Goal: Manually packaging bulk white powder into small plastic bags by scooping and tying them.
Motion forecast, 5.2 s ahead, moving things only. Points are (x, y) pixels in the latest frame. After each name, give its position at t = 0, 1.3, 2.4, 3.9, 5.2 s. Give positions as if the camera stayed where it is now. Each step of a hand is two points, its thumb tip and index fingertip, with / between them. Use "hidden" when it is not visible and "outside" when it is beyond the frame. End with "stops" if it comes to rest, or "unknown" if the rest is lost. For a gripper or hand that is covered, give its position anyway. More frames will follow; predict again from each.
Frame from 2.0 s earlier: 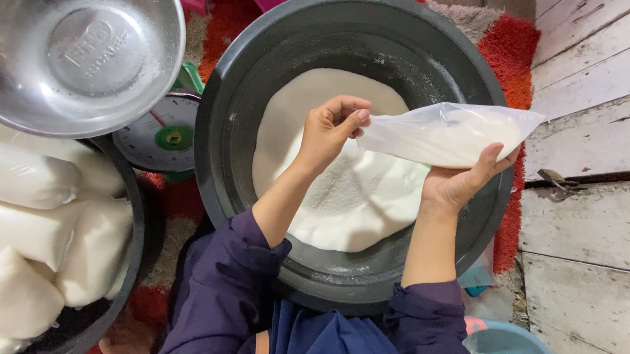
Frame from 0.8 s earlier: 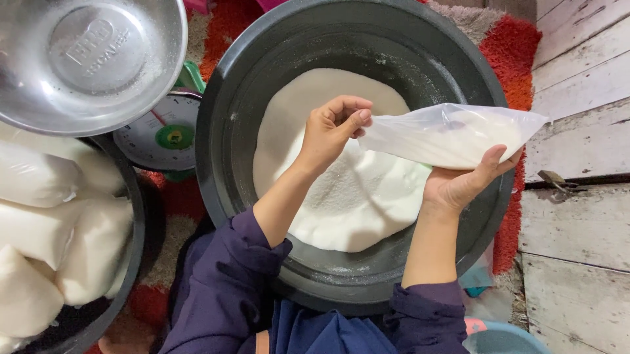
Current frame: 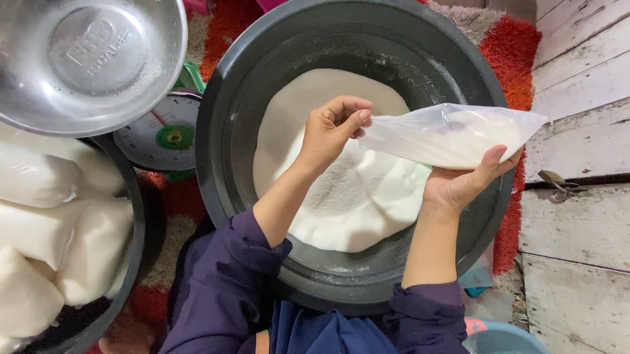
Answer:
right hand: (502, 152)/(518, 135) (503, 154)/(518, 133) (509, 156)/(517, 129) (521, 162)/(523, 131) (520, 167)/(525, 135)

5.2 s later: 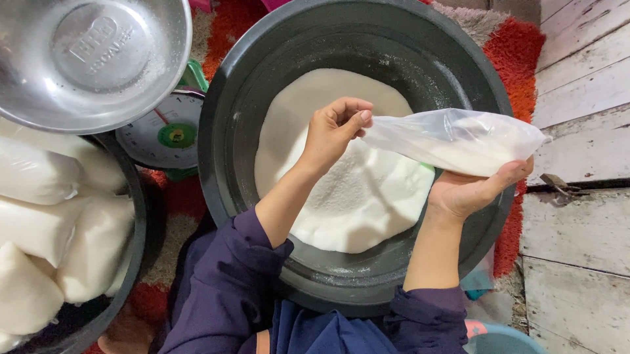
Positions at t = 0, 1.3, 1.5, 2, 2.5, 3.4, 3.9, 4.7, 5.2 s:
clear plastic powder bag: (453, 141) (447, 141) (444, 140) (430, 140) (409, 143) (405, 139) (408, 133) (397, 123) (416, 142)
left hand: (367, 116)/(370, 111) (361, 125)/(367, 117) (359, 125)/(366, 118) (342, 122)/(352, 113) (331, 112)/(339, 103) (332, 109)/(336, 96) (344, 107)/(333, 77) (339, 102)/(335, 87) (347, 107)/(345, 89)
right hand: (524, 171)/(528, 139) (518, 173)/(517, 140) (524, 184)/(524, 140) (511, 158)/(514, 142) (481, 131)/(481, 132) (479, 136)/(479, 141) (479, 143)/(477, 156) (454, 137)/(458, 136) (489, 134)/(473, 149)

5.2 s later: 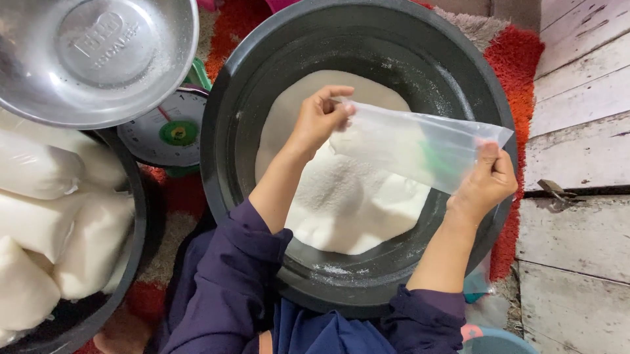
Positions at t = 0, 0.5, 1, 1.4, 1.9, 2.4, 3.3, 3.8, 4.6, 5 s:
clear plastic powder bag: (418, 146) (416, 147) (412, 139) (408, 144) (411, 141) (416, 131) (418, 133) (419, 132) (411, 140) (410, 144)
left hand: (350, 109)/(349, 91) (359, 126)/(364, 108) (346, 102)/(347, 98) (345, 101)/(346, 90) (347, 96)/(345, 76) (364, 130)/(359, 79) (347, 102)/(354, 91) (347, 93)/(354, 88) (345, 105)/(350, 96) (346, 104)/(353, 95)
right hand: (491, 139)/(474, 153) (481, 152)/(509, 139) (491, 143)/(485, 142) (478, 143)/(464, 146) (493, 149)/(504, 133) (493, 147)/(501, 145) (483, 142)/(481, 146) (490, 149)/(485, 150) (483, 145)/(478, 158) (489, 141)/(483, 156)

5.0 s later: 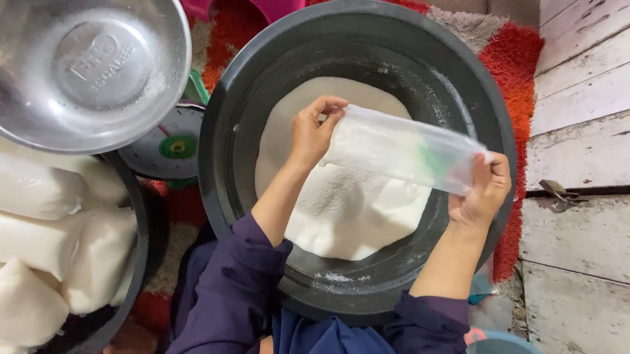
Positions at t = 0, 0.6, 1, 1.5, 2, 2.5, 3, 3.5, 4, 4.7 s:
clear plastic powder bag: (404, 149) (408, 138) (419, 138) (423, 131) (421, 135) (514, 242) hidden hidden hidden hidden
knotted bag of white powder: (36, 188) (36, 188) (36, 188) (36, 188) (36, 188) (36, 188) (36, 188) (36, 188) outside (303, 174)
left hand: (339, 112)/(345, 104) (341, 108)/(346, 99) (357, 140)/(359, 97) (350, 131)/(360, 112) (342, 139)/(355, 118) (333, 155)/(337, 153) (121, 240)/(119, 228) (122, 179)/(42, 153) (12, 198)/outside (288, 174)/(277, 147)
right hand: (482, 145)/(476, 160) (476, 136)/(472, 146) (496, 139)/(487, 145) (498, 146)/(487, 154) (487, 146)/(482, 151) (535, 293)/(510, 301) (482, 275)/(476, 278) (501, 266)/(537, 270) (475, 251)/(499, 240) (363, 240)/(394, 206)

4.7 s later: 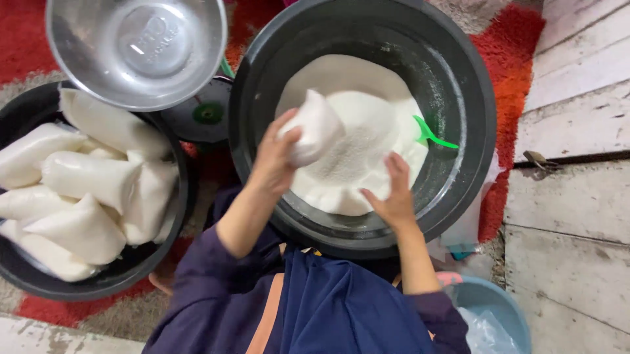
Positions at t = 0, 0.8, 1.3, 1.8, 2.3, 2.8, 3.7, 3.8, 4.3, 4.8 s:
knotted bag of white powder: (311, 130) (365, 137) (348, 149) (347, 147) (347, 149) (345, 157) (353, 152) (352, 151) stops
left hand: (299, 127)/(291, 108) (313, 141)/(316, 127) (341, 163)/(342, 143) (336, 138)/(335, 137) (338, 150)/(341, 143) (338, 150)/(338, 147) (353, 143)/(353, 141) (354, 143)/(353, 140) stops
right hand: (361, 188)/(386, 157) (351, 154)/(373, 126) (341, 167)/(351, 136) (346, 165)/(350, 134) (354, 166)/(352, 134) (349, 152)/(346, 144) (369, 138)/(369, 131) (365, 139)/(362, 136) (363, 142)/(364, 140) (362, 144)/(361, 142)

